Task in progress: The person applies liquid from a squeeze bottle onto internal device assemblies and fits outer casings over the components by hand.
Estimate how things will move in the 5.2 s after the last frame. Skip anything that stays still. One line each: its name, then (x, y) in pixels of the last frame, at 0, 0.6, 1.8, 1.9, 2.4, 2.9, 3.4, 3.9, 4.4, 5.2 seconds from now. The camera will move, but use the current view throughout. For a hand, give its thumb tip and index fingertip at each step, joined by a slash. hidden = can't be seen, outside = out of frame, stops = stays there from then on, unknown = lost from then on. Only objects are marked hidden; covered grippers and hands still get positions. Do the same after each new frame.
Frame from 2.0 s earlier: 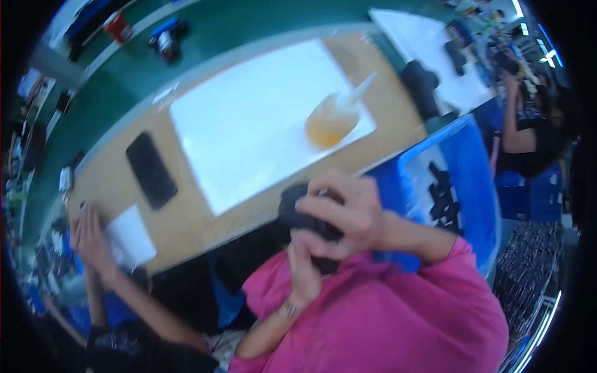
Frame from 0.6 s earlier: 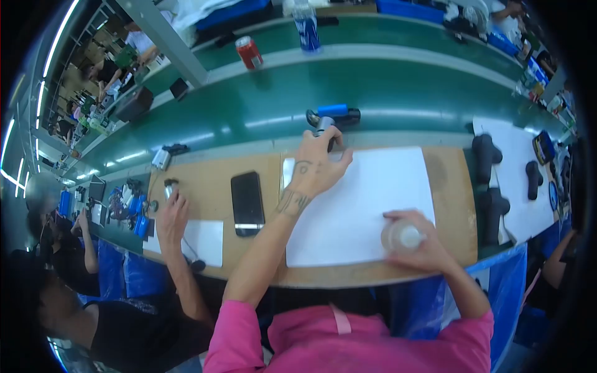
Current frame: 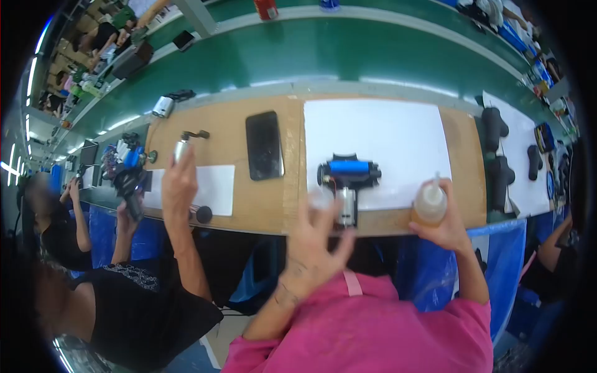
squeeze bottle of amber liquid: (430, 204) (403, 194) (404, 201) (402, 201) (400, 199) (402, 201) (406, 199) (430, 179) (410, 193) (412, 191)
massage gun assembly with motor and blue battery: (348, 182) (348, 192) (349, 192) (349, 192) (348, 190) (349, 190) (349, 190) (349, 191) (343, 196) (354, 189)
left hand: (347, 231)/(340, 203) (324, 202)/(319, 178) (328, 204)/(318, 180) (327, 204)/(317, 180) (328, 202)/(317, 179) (327, 202)/(317, 178) (327, 204)/(317, 179) (323, 207)/(321, 183) (314, 208)/(314, 186) (321, 200)/(327, 177)
right hand: (413, 223)/(427, 186) (405, 221)/(393, 177) (409, 217)/(410, 181) (407, 216)/(408, 181) (408, 209)/(405, 180) (412, 212)/(409, 180) (411, 212)/(411, 178) (423, 187)/(429, 154) (402, 213)/(419, 180) (477, 247)/(484, 262)

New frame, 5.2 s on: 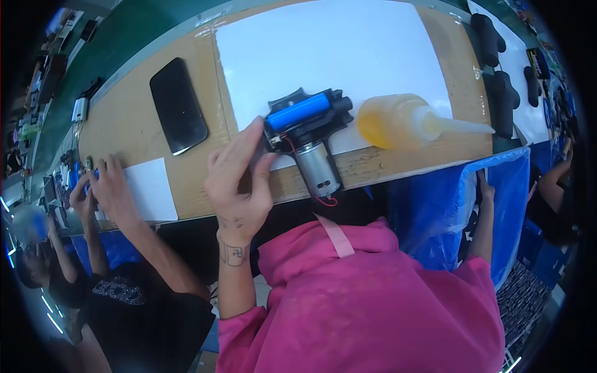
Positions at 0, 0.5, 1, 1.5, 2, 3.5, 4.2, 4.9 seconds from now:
massage gun assembly with motor and blue battery: (307, 130) (308, 132) (305, 132) (305, 133) (304, 125) (290, 256) (303, 233) (235, 207)
black outer casing half: hidden hidden hidden (514, 189) (318, 183) (295, 258) (306, 233) (237, 205)
left hand: (263, 156)/(259, 123) (270, 155)/(265, 122) (267, 154)/(257, 121) (267, 155)/(256, 124) (268, 157)/(255, 127) (334, 267)/(336, 230) (328, 258)/(339, 232) (250, 220)/(280, 198)
right hand: (475, 171)/(483, 186) (472, 166)/(479, 157) (468, 162)/(471, 152) (505, 205)/(513, 168) (342, 250)/(287, 174) (271, 296)/(214, 256) (306, 243)/(284, 209) (318, 254)/(308, 244)

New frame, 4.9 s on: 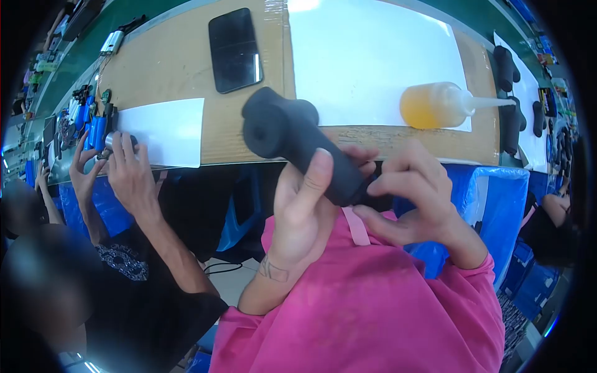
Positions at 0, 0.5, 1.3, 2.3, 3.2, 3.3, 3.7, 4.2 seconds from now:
massage gun assembly with motor and blue battery: (298, 140) (290, 131) (316, 135) (330, 138) (338, 152) (337, 154) (338, 167) (355, 170)
black outer casing half: (301, 138) (293, 129) (319, 135) (330, 138) (338, 152) (337, 154) (338, 167) (355, 170)
left hand: (322, 148)/(344, 141) (304, 132)/(332, 127) (328, 157)/(342, 129) (332, 155)/(317, 123) (326, 188)/(309, 136) (327, 191)/(310, 139) (323, 198)/(303, 153) (334, 196)/(311, 160)
right hand: (365, 207)/(371, 184) (354, 190)/(353, 187) (335, 186)/(352, 155) (354, 182)/(363, 150) (372, 176)/(348, 100) (359, 187)/(352, 111) (352, 193)/(350, 136) (356, 180)/(365, 142)

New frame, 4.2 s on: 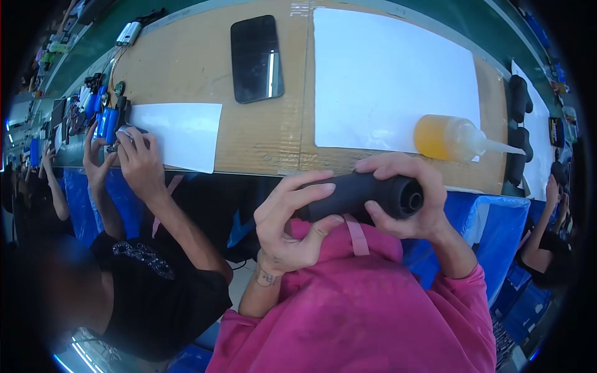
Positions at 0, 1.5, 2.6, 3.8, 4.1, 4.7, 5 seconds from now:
massage gun assembly with motor and blue battery: (366, 197) (366, 235) (379, 249) (373, 224) (381, 226) (391, 218) (447, 228)
black outer casing half: (366, 197) (366, 235) (379, 249) (373, 224) (381, 226) (391, 218) (447, 228)
left hand: (343, 218)/(326, 184) (339, 226)/(334, 223) (354, 194)/(393, 223) (366, 242)/(359, 195) (359, 237)/(359, 196) (371, 242)/(368, 200) (353, 253)/(355, 232)
right hand: (365, 205)/(378, 173) (386, 248)/(365, 166) (380, 224)/(387, 221) (387, 259)/(378, 207) (373, 251)/(374, 206) (378, 226)/(385, 198) (437, 237)/(438, 214)

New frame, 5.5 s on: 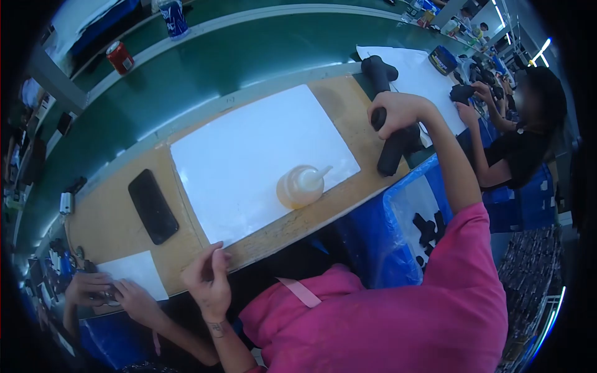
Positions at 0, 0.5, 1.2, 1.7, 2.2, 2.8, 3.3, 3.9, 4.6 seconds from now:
squeeze bottle of amber liquid: (300, 186) (300, 186) (300, 186) (300, 186) (300, 186) (300, 186) (300, 186) (293, 188) (300, 127)
massage gun assembly with motor and blue battery: (394, 142) (371, 109) (365, 111) (357, 111) stops
black outer casing half: (394, 142) (371, 109) (365, 111) (357, 111) stops
left hand: (219, 252)/(218, 246) (221, 245)/(220, 243) (220, 249)/(219, 250) (224, 248)/(223, 251) (232, 238)/(230, 236) (233, 225)/(233, 225) stops
right hand: (383, 135)/(379, 125) (361, 90)/(355, 77) (383, 90)/(377, 83) (379, 112)/(378, 95) (390, 125)/(386, 114) (356, 80)/(366, 54) (344, 98)/(344, 87) (289, 204)/(278, 167) (287, 150)/(291, 116)

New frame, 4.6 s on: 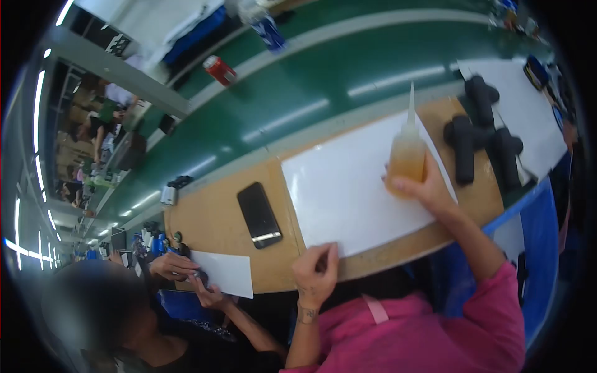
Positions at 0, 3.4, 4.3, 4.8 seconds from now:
squeeze bottle of amber liquid: (407, 161) (400, 192) stops
right hand: (393, 185)/(399, 148) (388, 211)/(409, 170) (388, 207)/(405, 163) (388, 207)/(399, 163)

